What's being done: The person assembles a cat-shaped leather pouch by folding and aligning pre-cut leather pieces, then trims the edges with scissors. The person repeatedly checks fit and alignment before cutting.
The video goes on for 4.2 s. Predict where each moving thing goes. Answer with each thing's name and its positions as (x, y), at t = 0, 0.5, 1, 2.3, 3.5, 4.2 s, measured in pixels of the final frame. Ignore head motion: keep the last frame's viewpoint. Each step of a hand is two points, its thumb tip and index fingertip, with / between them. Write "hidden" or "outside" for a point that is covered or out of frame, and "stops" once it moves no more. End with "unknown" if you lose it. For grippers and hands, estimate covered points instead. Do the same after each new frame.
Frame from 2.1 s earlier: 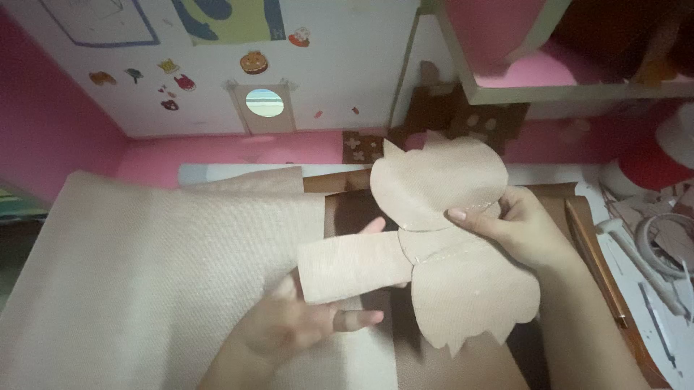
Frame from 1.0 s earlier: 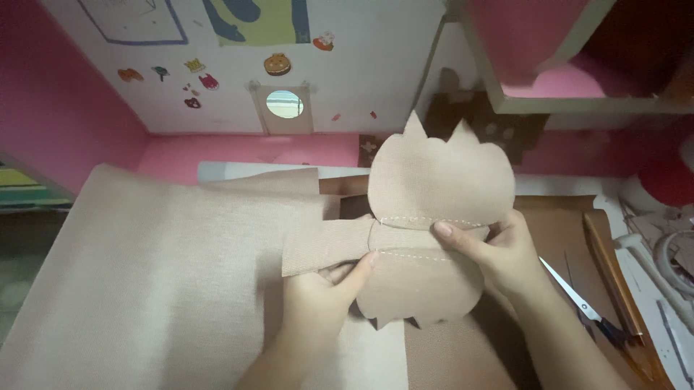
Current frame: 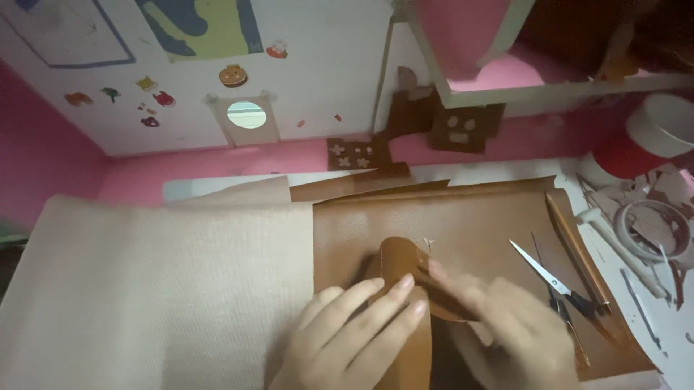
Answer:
brown cat-shaped leather pouch: (403, 303) (425, 302) (427, 300) (424, 305) (387, 304) (376, 310)
left hand: (411, 319)/(422, 301) (408, 362)/(423, 328) (415, 353)/(418, 346) (425, 327)/(419, 306) (375, 320)/(377, 297) (363, 320)/(365, 293)
right hand: (454, 323)/(438, 268) (478, 367)/(460, 323) (471, 360)/(475, 316) (474, 311)/(500, 310) (476, 326)/(460, 298) (453, 315)/(479, 300)

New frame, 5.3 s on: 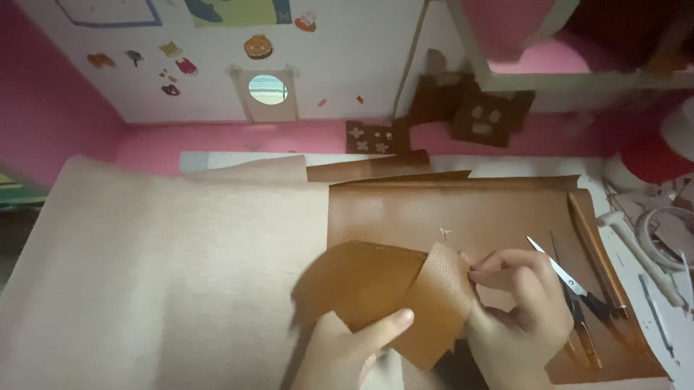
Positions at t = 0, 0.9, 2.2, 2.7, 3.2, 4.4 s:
brown cat-shaped leather pouch: (385, 298) (400, 302) (406, 344) (470, 321) (451, 326) (430, 300)
left hand: (397, 319)/(395, 289) (378, 312)/(389, 303) (355, 308)/(337, 298) (442, 374)/(444, 372) (419, 325)/(409, 324) (414, 296)/(411, 285)
right hand: (460, 266)/(480, 276) (402, 354)/(425, 330) outside/(444, 348) (534, 304)/(543, 284) (513, 332)/(514, 303) (467, 323)/(475, 286)

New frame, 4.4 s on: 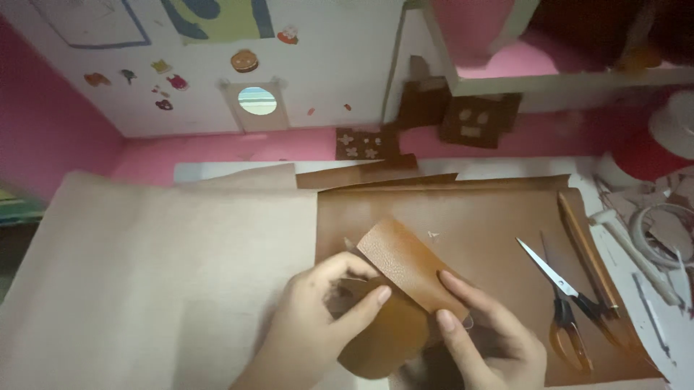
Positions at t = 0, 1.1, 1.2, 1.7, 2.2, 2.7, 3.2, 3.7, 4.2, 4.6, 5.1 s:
brown cat-shaped leather pouch: (399, 303) (403, 297) (401, 295) (400, 299) (397, 307) (401, 312) (395, 309) (412, 320) (407, 308) (393, 262) (377, 238)
left hand: (380, 300)/(378, 289) (380, 317)/(404, 285) (378, 312)/(398, 287) (377, 301)/(353, 221) (377, 297)/(369, 304) (374, 304)/(382, 287) (370, 295)/(377, 277) (381, 314)/(390, 281) (376, 299)/(381, 285) (364, 252)/(365, 239) (341, 226)/(347, 215)
right hand: (439, 326)/(448, 288) (445, 342)/(447, 317) (440, 342)/(439, 313) (456, 320)/(467, 299) (446, 324)/(453, 299) (447, 318)/(452, 309) (494, 278)/(496, 246) (471, 299)/(456, 269) (458, 302)/(432, 268) (576, 226)/(555, 207) (440, 245)/(444, 201)

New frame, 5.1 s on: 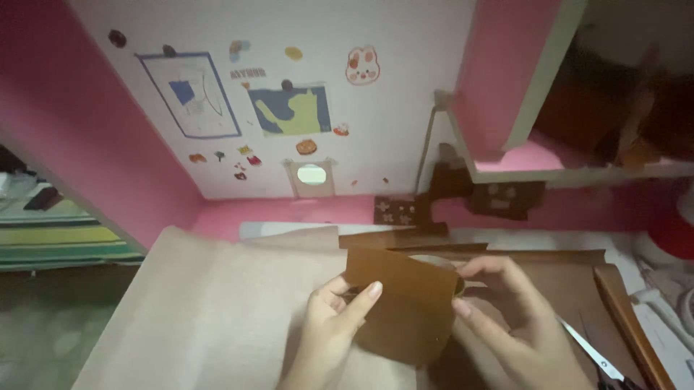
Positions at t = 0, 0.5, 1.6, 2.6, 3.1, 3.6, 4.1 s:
brown cat-shaped leather pouch: (403, 307) (407, 311) (396, 310) (398, 326) (392, 322) (396, 323) (392, 318)
left hand: (375, 293)/(380, 284) (390, 335)/(390, 305) (375, 317)/(377, 298) (385, 318)/(387, 315) (377, 319)/(378, 300) (387, 322)/(383, 313) (392, 330)/(391, 335)
right hand: (457, 317)/(459, 279) (466, 303)/(469, 319) (448, 307)/(443, 318) (438, 310)/(450, 321) (442, 319)/(447, 326) (434, 324)/(446, 324) (420, 350)/(470, 314)

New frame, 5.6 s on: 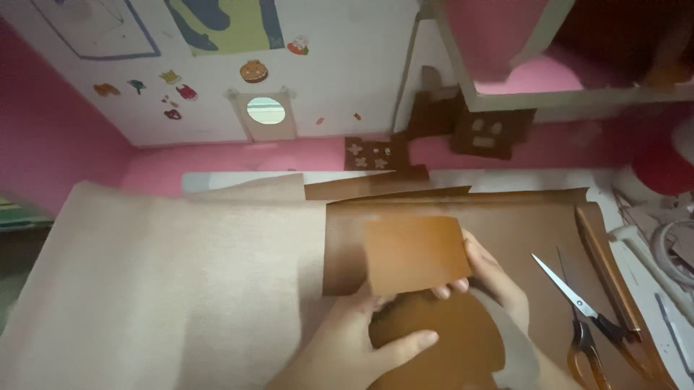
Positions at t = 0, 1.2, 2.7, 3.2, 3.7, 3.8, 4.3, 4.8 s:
brown cat-shaped leather pouch: (428, 305) (397, 272) (399, 276) (398, 279) (404, 279) (408, 277) (394, 311) (418, 320)
left hand: (425, 343)/(436, 292) (395, 307)/(383, 259) (390, 307)/(366, 250) (395, 308)/(359, 263) (380, 314)/(355, 239) (380, 307)/(383, 270) (376, 293)/(358, 250) (396, 315)/(394, 253)
right hand: (467, 249)/(427, 232) (474, 235)/(452, 234) (445, 258)/(433, 252) (446, 271)/(436, 256) (455, 264)/(438, 245) (454, 267)/(435, 247) (480, 284)/(436, 225) (450, 269)/(464, 250)

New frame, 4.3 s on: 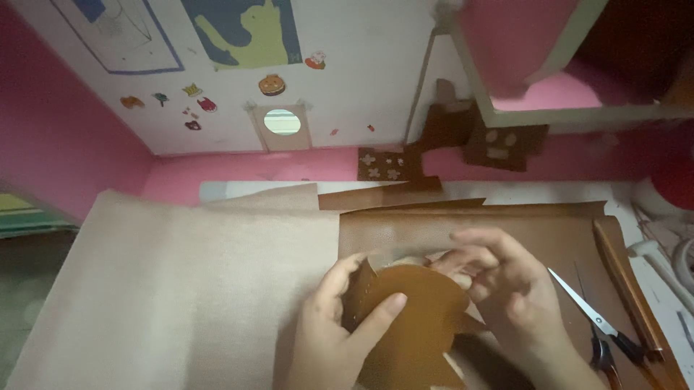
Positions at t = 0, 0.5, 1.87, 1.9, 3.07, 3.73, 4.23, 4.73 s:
brown cat-shaped leather pouch: (414, 320) (438, 329) (429, 333) (427, 335) (422, 344) (422, 341) (430, 327) (418, 344)
left hand: (395, 301)/(376, 257) (417, 324)/(413, 261) (412, 320)/(409, 260) (410, 318)/(411, 257) (389, 306)/(407, 289) (395, 299)/(409, 288) (398, 288)/(416, 272) (390, 302)/(409, 285)
right hand: (504, 296)/(456, 234) (469, 278)/(484, 260) (458, 304)/(460, 299) (464, 307)/(459, 305) outside outside outside unknown

